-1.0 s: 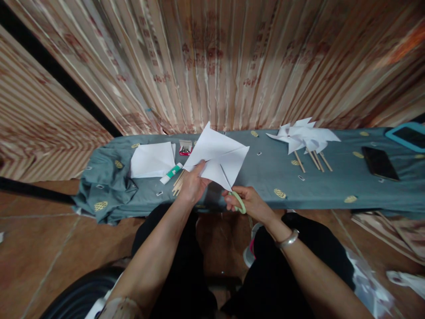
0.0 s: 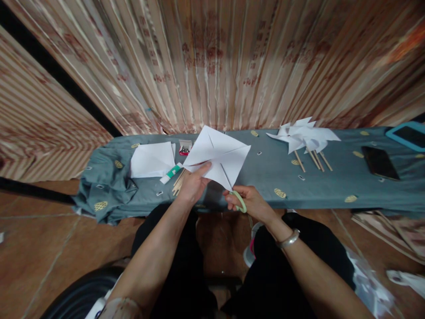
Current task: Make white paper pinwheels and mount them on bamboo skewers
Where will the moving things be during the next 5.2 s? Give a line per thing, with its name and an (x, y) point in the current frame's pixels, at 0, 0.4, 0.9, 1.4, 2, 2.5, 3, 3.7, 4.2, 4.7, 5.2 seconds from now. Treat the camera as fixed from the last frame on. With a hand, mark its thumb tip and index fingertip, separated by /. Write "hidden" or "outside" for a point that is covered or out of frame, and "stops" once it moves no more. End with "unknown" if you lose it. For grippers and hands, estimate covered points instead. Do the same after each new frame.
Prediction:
white paper square with diagonal slits: (216, 157) (215, 157) (213, 157) (212, 156) (217, 158) (218, 158) (218, 159) (207, 155) (229, 163) (234, 171) (229, 175)
green-handled scissors: (233, 191) (234, 191) (232, 193) (236, 195) (237, 193) (236, 191) (236, 191) (252, 195) (269, 167) (276, 166) (276, 168)
left hand: (215, 164)/(208, 151) (217, 167)/(206, 149) (213, 167)/(203, 150) (213, 166)/(202, 150) (218, 167)/(208, 154) (217, 170)/(210, 155) (218, 170)/(211, 155) (208, 164)/(197, 149) (224, 166)/(219, 161) (226, 166)/(224, 168) (213, 177)/(203, 163)
right hand: (223, 199)/(224, 200) (222, 199)/(224, 200) (226, 199)/(225, 204) (237, 202)/(230, 211) (232, 198)/(230, 206) (225, 199)/(226, 201) (224, 199)/(227, 201) (245, 205)/(247, 202) (268, 173)/(275, 165) (276, 173)/(281, 167) (276, 173)/(280, 172)

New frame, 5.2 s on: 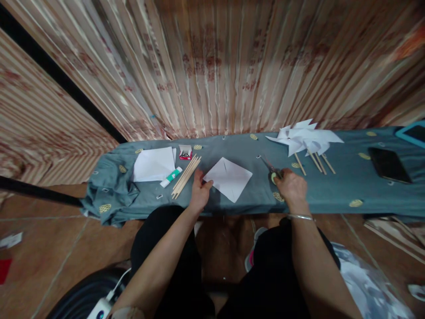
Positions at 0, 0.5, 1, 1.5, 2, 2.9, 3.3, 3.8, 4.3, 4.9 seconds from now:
left hand: (211, 180)/(202, 167) (230, 194)/(230, 181) (233, 196)/(232, 182) (231, 195)/(231, 182) (233, 195)/(233, 183) (232, 196)/(233, 183) (233, 196)/(234, 183) (219, 191)/(219, 179) (218, 195)/(217, 180) (169, 184)/(169, 178)
right hand: (275, 176)/(280, 175) (273, 178)/(279, 175) (273, 179)/(279, 176) (270, 179)/(273, 172) (239, 174)/(239, 175) (251, 172)/(249, 174) (258, 172)/(252, 170) (241, 182)/(235, 176) (233, 185)/(230, 178) (227, 181)/(225, 175)

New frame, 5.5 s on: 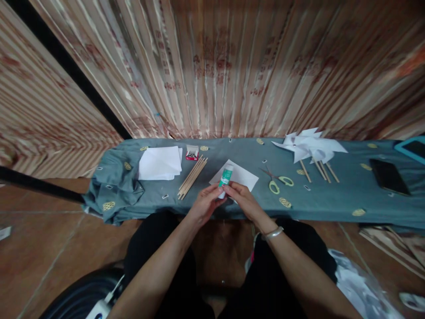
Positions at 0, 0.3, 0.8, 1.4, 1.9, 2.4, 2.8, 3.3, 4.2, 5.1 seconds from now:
green and white glue stick: (226, 178) (239, 179) (235, 188) (232, 189) (220, 179) (198, 165) (205, 173) (246, 168) hidden (241, 171)
white glue stick cap: (222, 193) (236, 193) (250, 194) (249, 181) (245, 181) (211, 171) stops
left hand: (225, 188)/(225, 185) (240, 191)/(238, 187) (234, 187)/(230, 184) (235, 194)/(234, 191) (222, 184)/(221, 180) (202, 169)/(199, 166) (211, 177)/(208, 172) (233, 184)/(229, 173) (243, 208)/(240, 188) unknown
right hand: (223, 188)/(217, 185) (236, 182)/(230, 181) (237, 198)/(236, 189) (247, 184)/(244, 181) (239, 186)/(239, 180) (209, 175)/(208, 170) (217, 170)/(212, 174) (254, 169)/(255, 171) unknown

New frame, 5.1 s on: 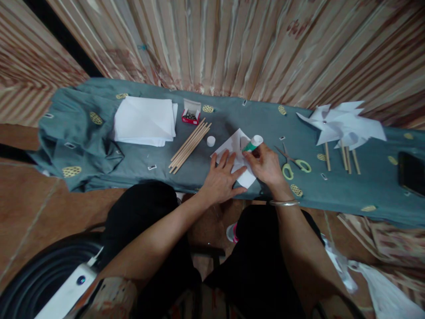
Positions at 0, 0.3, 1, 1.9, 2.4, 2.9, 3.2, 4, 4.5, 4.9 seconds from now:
green and white glue stick: (251, 146) (252, 147) (253, 149) (250, 150) (248, 147) (251, 146) (252, 146) (254, 150) (266, 137) (253, 142)
right hand: (245, 153)/(246, 151) (245, 153)/(247, 151) (246, 156)/(248, 154) (243, 157)/(244, 155) (241, 155)/(243, 152) (244, 153)/(246, 150) (245, 153)/(247, 151) (244, 157)/(246, 156) (271, 131)/(261, 137) (261, 132)/(249, 138)

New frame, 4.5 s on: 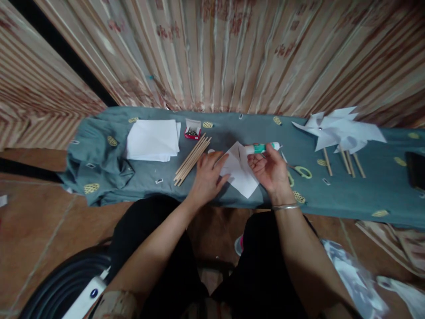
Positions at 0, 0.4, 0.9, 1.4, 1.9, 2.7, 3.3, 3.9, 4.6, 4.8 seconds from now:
green and white glue stick: (261, 148) (249, 153) (248, 155) (239, 158) (235, 161) (189, 149) (180, 154) stops
white glue stick cap: (211, 152) (211, 154) (216, 154) (219, 157) (221, 161) (175, 158) (170, 163) stops
left hand: (230, 177)/(228, 157) (212, 160)/(215, 150) (216, 156)/(214, 153) (219, 159)/(217, 154) (221, 162)/(217, 157) (187, 158)/(182, 154) (210, 179)/(212, 168) (238, 190)/(239, 182) (239, 186)/(239, 180) (238, 180)/(239, 179)
right hand: (265, 143)/(256, 149) (255, 144)/(245, 150) (251, 153)/(250, 154) (242, 159)/(244, 155) (239, 161)/(239, 158) (238, 165)/(237, 160) (258, 188)/(248, 178) (250, 195)/(247, 180) (255, 189)/(248, 173) (249, 192)/(247, 176)

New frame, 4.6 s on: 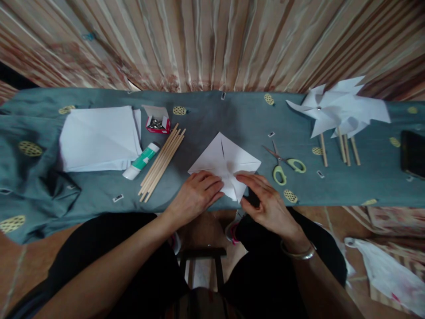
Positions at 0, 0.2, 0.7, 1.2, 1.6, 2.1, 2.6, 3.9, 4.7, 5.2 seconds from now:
white paper square with diagonal slits: (224, 165) (225, 165) (224, 163) (225, 164) (225, 163) (225, 163) (225, 163) (218, 171) stops
left hand: (223, 195)/(223, 185) (222, 188)/(223, 183) (223, 185)/(221, 183) (222, 188)/(225, 184) (222, 185)/(224, 182) (221, 184)/(224, 182) (221, 186)/(224, 182) (223, 206)/(225, 197) (213, 204)/(215, 202) (212, 206)/(220, 196)
right hand: (242, 197)/(234, 178) (235, 203)/(232, 182) (232, 181)/(231, 174) (232, 178)/(231, 174) (234, 180)/(229, 174) (233, 180)/(225, 169) (227, 177)/(220, 169) (250, 183)/(244, 181) (233, 195)/(230, 194) (224, 183)/(220, 184)

